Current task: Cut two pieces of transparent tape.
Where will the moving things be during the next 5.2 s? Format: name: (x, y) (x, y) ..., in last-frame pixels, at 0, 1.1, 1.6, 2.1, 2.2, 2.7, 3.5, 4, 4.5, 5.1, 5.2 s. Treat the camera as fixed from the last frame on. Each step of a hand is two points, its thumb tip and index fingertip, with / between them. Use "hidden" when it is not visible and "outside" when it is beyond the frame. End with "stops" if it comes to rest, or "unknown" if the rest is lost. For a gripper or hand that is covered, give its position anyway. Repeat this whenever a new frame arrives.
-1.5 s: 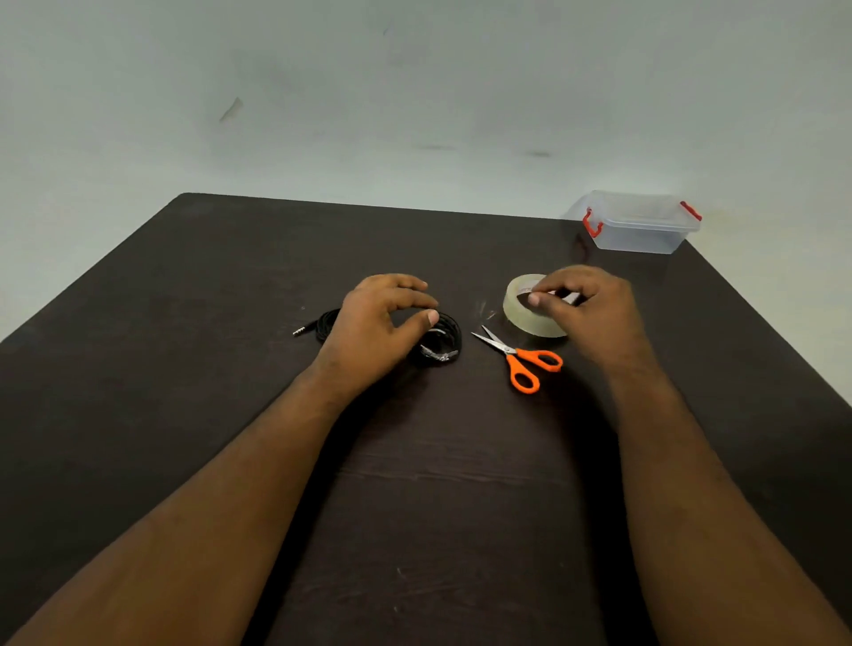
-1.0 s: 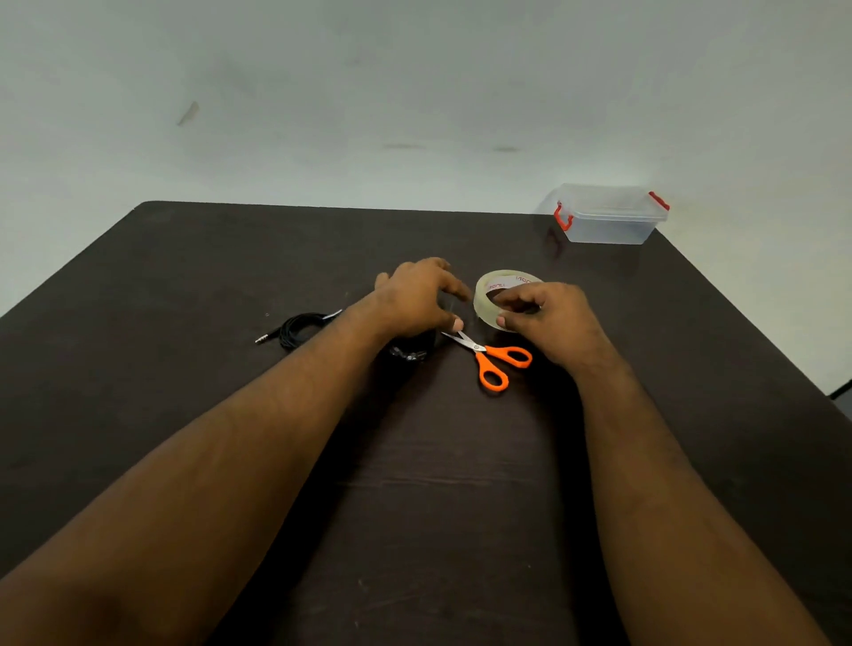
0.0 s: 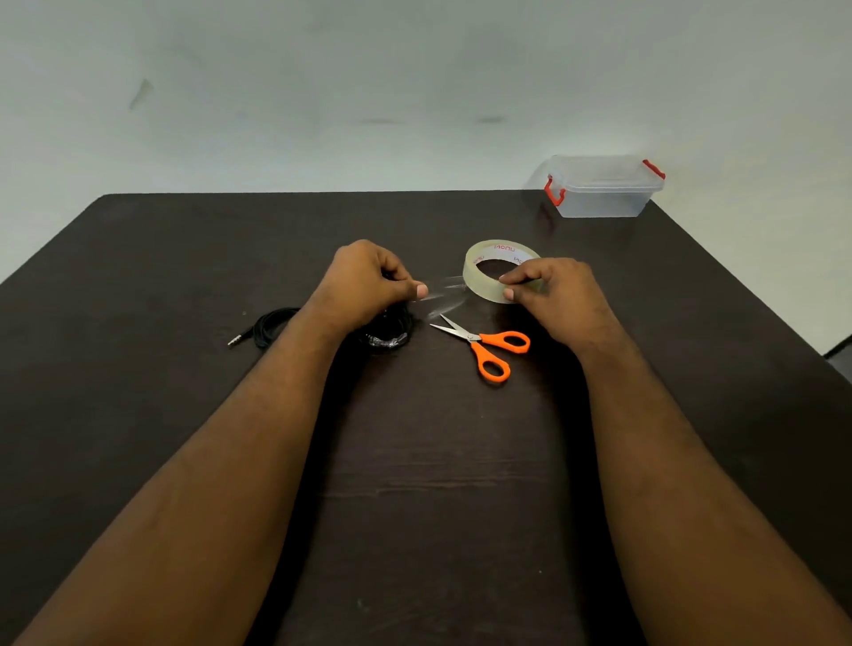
roll of transparent tape: (501, 270) (504, 271) (492, 279) (480, 269) (482, 266) (488, 265) (488, 264) (488, 264) (485, 265) (469, 281) (469, 281)
orange-handled scissors: (482, 344) (479, 342) (479, 334) (504, 261) (493, 273) (467, 282) (463, 279) (455, 278) (454, 280) (455, 316) (453, 322)
strip of transparent tape: (442, 296) (438, 287) (428, 281) (423, 249) (423, 243) (423, 241) (423, 241) (420, 244) (417, 247) (404, 261) (398, 267)
left hand: (426, 288)/(409, 295) (426, 278)/(394, 301) (422, 265)/(407, 286) (410, 232)/(413, 259) (406, 227)/(414, 254) (407, 228)/(437, 247) (408, 231)/(427, 257) (409, 233)/(413, 260) (408, 231)/(423, 248) (404, 247)/(397, 263) (404, 247)/(394, 262)
right hand: (508, 288)/(499, 277) (489, 355)/(505, 343) (493, 353)/(501, 346) (521, 257)/(458, 307) (524, 259)/(463, 328) (478, 270)/(444, 334) (474, 271)/(440, 327) (462, 278)/(442, 323) (457, 277)/(446, 322) (446, 328)/(472, 341) (452, 346)/(474, 324)

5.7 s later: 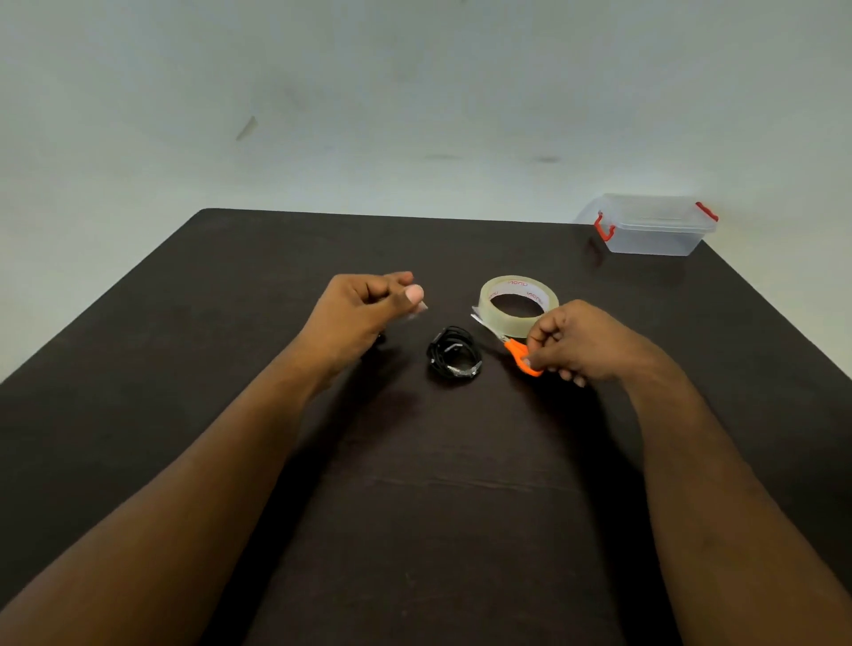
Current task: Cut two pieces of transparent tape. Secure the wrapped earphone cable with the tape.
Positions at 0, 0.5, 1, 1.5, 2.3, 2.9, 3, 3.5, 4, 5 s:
orange-handled scissors: (514, 348) (502, 347) (485, 347) (459, 347) stops
strip of transparent tape: (418, 308) (410, 359) (399, 360) (392, 333) (359, 308) (373, 315) (373, 312) (388, 301) (380, 286) (387, 305)
coiled black earphones: (338, 325) (338, 325) (338, 325) (338, 325) (343, 332) (337, 313) (341, 313) (366, 304) (371, 299) (362, 312)
left hand: (419, 293)/(422, 311) (406, 352)/(398, 345) (398, 353)/(387, 341) (323, 344)/(333, 324) (338, 316)/(338, 332) (352, 289)/(348, 283) (357, 290)/(353, 282) (379, 293)/(371, 281) (388, 295)/(357, 269) (374, 294)/(377, 285)
right hand: (527, 362)/(531, 367) (395, 334)/(382, 310) (401, 349)/(405, 345) (404, 329)/(405, 327) (370, 310)/(381, 305) (374, 308)/(388, 309) (377, 308)/(389, 309) (388, 297)/(417, 308) (392, 294)/(426, 300) (394, 283)/(420, 303)

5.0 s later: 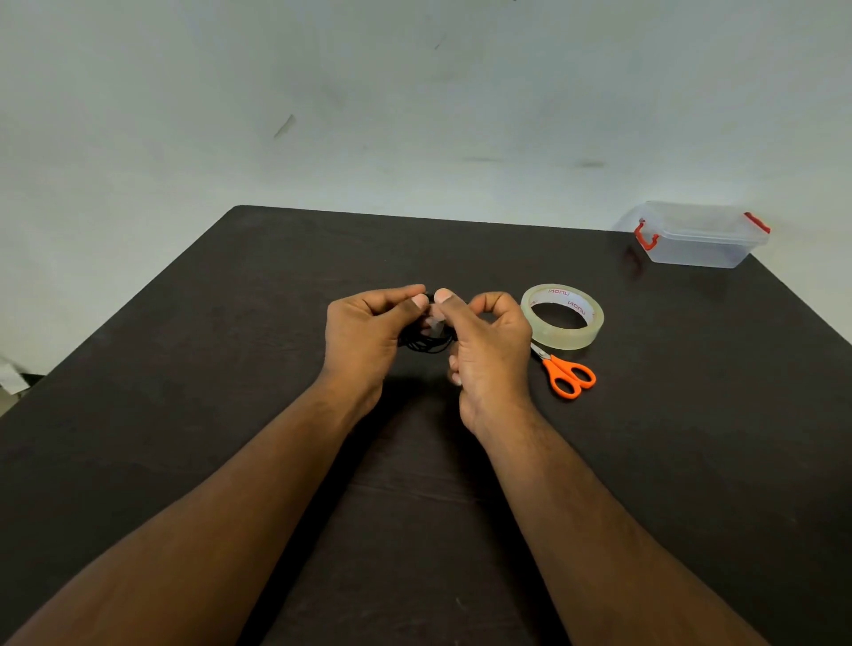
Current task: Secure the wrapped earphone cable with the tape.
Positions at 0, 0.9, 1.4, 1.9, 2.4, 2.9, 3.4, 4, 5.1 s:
strip of transparent tape: (434, 313) (440, 314) (440, 327) (449, 335) (450, 324) (461, 293) (448, 295) (432, 296) (439, 307)
coiled black earphones: (430, 325) (433, 331) (432, 336) (437, 341) (440, 344) (440, 342) (445, 342) (437, 337) (436, 333)
left hand: (420, 301)/(422, 291) (416, 299)/(427, 300) (419, 302)/(429, 302) (427, 307)/(437, 307) (433, 311)/(445, 308) (444, 332)/(448, 300) (439, 306)/(446, 290) (429, 302)/(435, 310) (430, 323)/(427, 276)
right hand: (444, 291)/(470, 312) (469, 293)/(470, 259) (459, 336)/(441, 297) (452, 316)/(445, 309) (450, 314)/(443, 312) (454, 304)/(448, 301) (452, 300)/(450, 294) (442, 319)/(455, 300) (459, 313)/(444, 297)

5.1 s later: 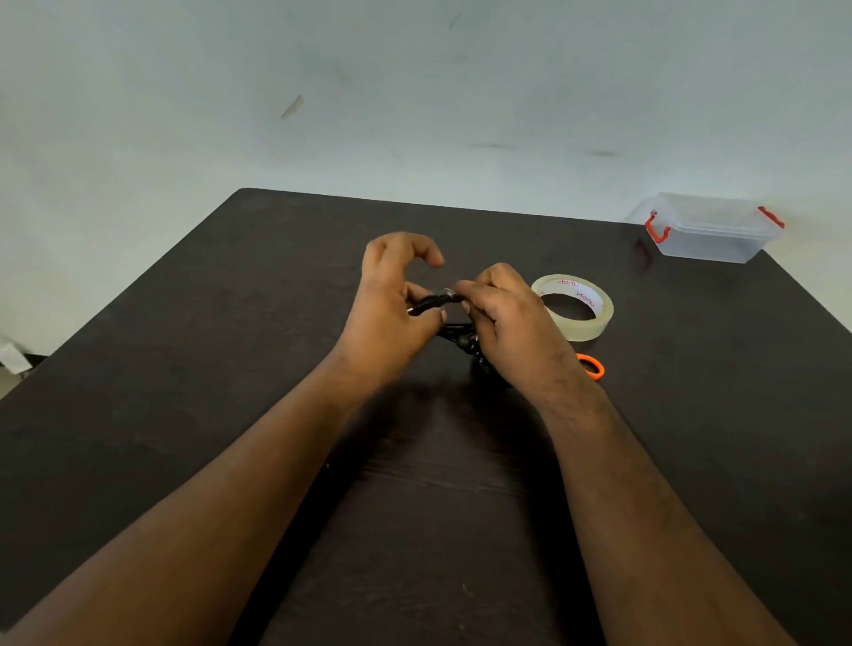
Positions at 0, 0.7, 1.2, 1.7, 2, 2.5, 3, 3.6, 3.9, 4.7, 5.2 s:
coiled black earphones: (446, 320) (469, 315) (473, 325) (475, 322) (465, 339) (458, 343) (468, 331) (462, 337) (467, 323) (453, 332) (452, 333)
left hand: (439, 310)/(438, 262) (457, 314)/(444, 285) (467, 319)/(457, 300) (457, 306)/(457, 305) (454, 319)/(448, 324) (425, 301)/(437, 322) (475, 329)/(449, 308) (434, 317)/(451, 321) (452, 305)/(455, 291) (436, 298)/(439, 309) (440, 308)/(451, 298)
right hand: (469, 301)/(453, 285) (470, 296)/(452, 305) (477, 302)/(464, 315) (479, 298)/(466, 312) (462, 310)/(467, 306) (446, 332)/(443, 319) (462, 307)/(464, 288) (467, 312)/(458, 301) (473, 301)/(470, 303) (456, 313)/(452, 307) (459, 305)/(456, 295)

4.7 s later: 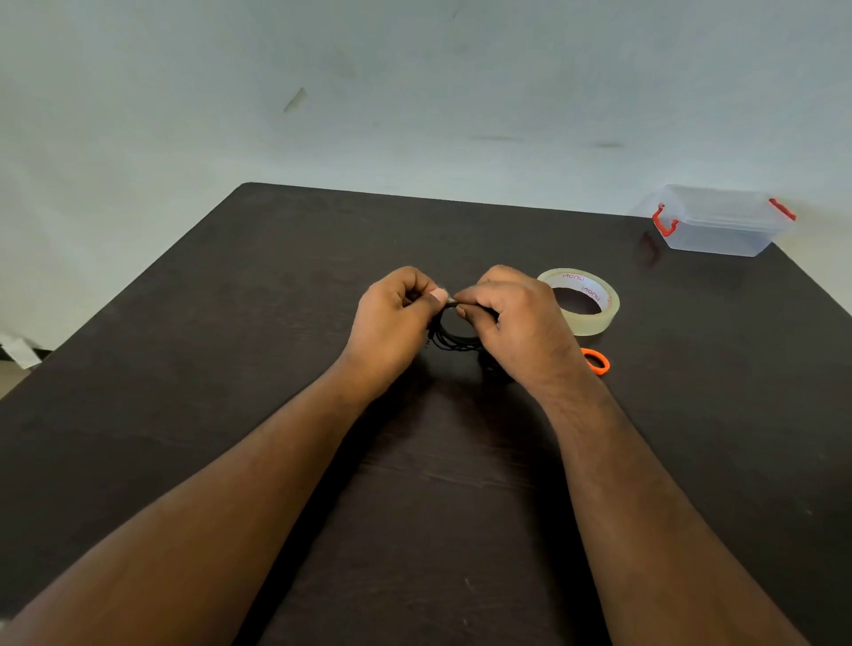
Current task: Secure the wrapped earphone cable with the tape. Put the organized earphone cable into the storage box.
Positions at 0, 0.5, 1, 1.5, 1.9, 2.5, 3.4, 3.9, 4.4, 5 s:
coiled black earphones: (457, 326) (456, 328) (466, 323) (466, 317) (453, 324) (439, 353) stops
clear plastic box with red latches: (720, 230) (720, 230) (720, 230) (720, 230) (720, 230) (720, 230) (720, 230) (722, 231) (716, 322) (482, 503)
clear plastic lid: (726, 206) (726, 206) (726, 206) (726, 206) (726, 206) (726, 206) (726, 206) (731, 206) (733, 295) (484, 485)
left hand: (440, 292)/(443, 303) (443, 302)/(454, 292) (454, 297)/(467, 318) (451, 287)/(464, 303) (441, 293)/(455, 300) (399, 300)/(403, 300) (677, 298)/(643, 257) (674, 288)/(656, 251) (614, 325)/(622, 277) (369, 455)/(402, 459)
right hand: (460, 308)/(456, 301) (463, 299)/(460, 289) (473, 295)/(473, 285) (476, 289)/(470, 266) (468, 296)/(460, 277) (450, 296)/(444, 290) (718, 256)/(718, 212) (699, 245)/(693, 194) (671, 352)/(653, 256) (417, 554)/(451, 428)

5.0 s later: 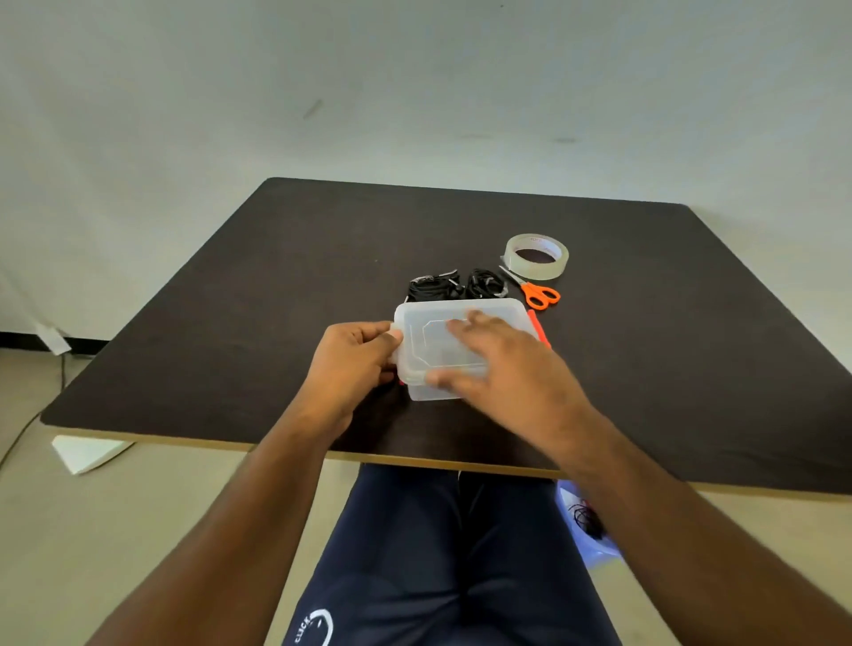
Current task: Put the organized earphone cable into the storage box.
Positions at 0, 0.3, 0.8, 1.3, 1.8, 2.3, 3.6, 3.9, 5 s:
coiled black earphones: (434, 288) (434, 288) (434, 288) (434, 288) (434, 288) (432, 288) (438, 350) stops
coiled black earphones: (486, 285) (486, 285) (486, 285) (486, 285) (486, 285) (486, 285) (494, 344) stops
clear plastic lid: (467, 337) (469, 335) (483, 316) (633, 285) (626, 341) (626, 341) (626, 341) (626, 341) (507, 325)
left hand: (396, 332)/(417, 332) (396, 330)/(418, 322) (407, 301)/(432, 308) (595, 264)/(558, 303) (465, 262)/(468, 261) (423, 284)/(408, 282) (443, 327)/(451, 323) (456, 322)/(462, 319) (399, 308)/(416, 315)
right hand: (430, 372)/(447, 313) (505, 364)/(517, 307) (520, 353)/(552, 289) (678, 252)/(681, 286) (590, 271)/(592, 280) (504, 263)/(481, 260) (494, 331)/(485, 320) (507, 321)/(495, 308) (447, 254)/(454, 276)

